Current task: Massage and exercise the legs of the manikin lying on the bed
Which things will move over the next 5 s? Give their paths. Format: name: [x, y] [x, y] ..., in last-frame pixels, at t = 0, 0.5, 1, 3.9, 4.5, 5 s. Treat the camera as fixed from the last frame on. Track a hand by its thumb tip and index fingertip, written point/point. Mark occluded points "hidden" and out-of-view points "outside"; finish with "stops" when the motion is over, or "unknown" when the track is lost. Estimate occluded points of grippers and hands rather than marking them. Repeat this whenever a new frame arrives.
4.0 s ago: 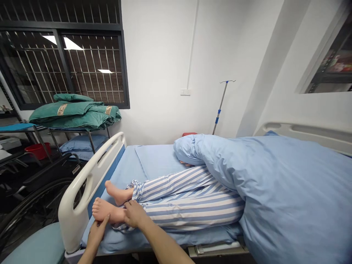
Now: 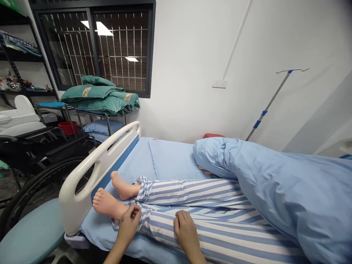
left hand: [140, 210]/[141, 213] [143, 193]/[146, 185] [142, 195]/[145, 188] unknown

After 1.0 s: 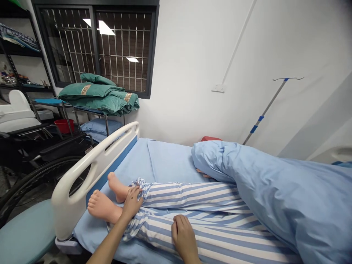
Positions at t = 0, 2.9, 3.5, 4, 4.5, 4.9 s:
blue and white striped pajama pants: [203, 217] [203, 217] [203, 217] [203, 217] [203, 217] [198, 212]
right hand: [176, 221]/[173, 223] [175, 221]/[174, 225] [176, 221]/[174, 226] [176, 221]/[174, 226] [175, 221]/[173, 224] [171, 213]/[169, 214]

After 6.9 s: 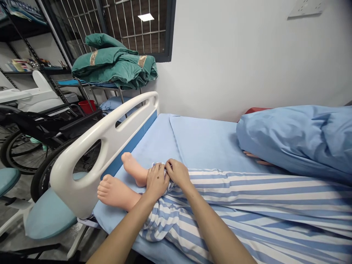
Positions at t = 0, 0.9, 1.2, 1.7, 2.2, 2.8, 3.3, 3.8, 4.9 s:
left hand: [167, 172]/[167, 166] [155, 166]/[157, 164] [144, 165]/[148, 167] [149, 199]/[143, 186] [147, 174]/[149, 174] [147, 173]/[152, 174] unknown
right hand: [168, 163]/[167, 167] [165, 162]/[165, 167] [152, 157]/[151, 165] [140, 177]/[140, 170] [148, 187]/[147, 178] [146, 183]/[148, 174] [147, 176]/[148, 171] [147, 184]/[148, 174] [148, 180]/[147, 172]

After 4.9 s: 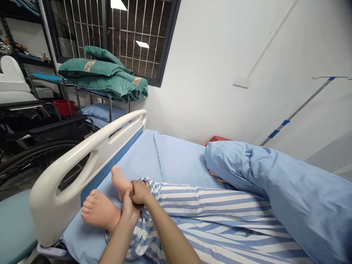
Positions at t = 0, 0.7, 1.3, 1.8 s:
right hand: [133, 195]/[132, 187] [133, 200]/[131, 195] [132, 194]/[132, 188] [132, 194]/[132, 185]

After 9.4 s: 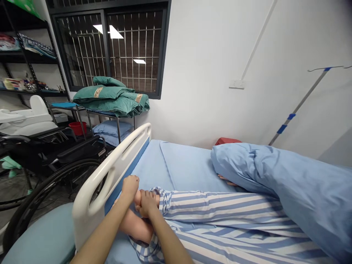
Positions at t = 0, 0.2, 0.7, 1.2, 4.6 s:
manikin's left foot: [131, 223] [131, 223] [131, 223] [131, 223] [124, 220]
left hand: [133, 181]/[135, 182] [131, 182]/[133, 183] [132, 185]/[131, 186] [141, 187]/[135, 189] unknown
right hand: [137, 207]/[141, 192] [137, 209]/[141, 192] [138, 208]/[141, 192] [139, 208]/[141, 193] [130, 239]/[135, 218]

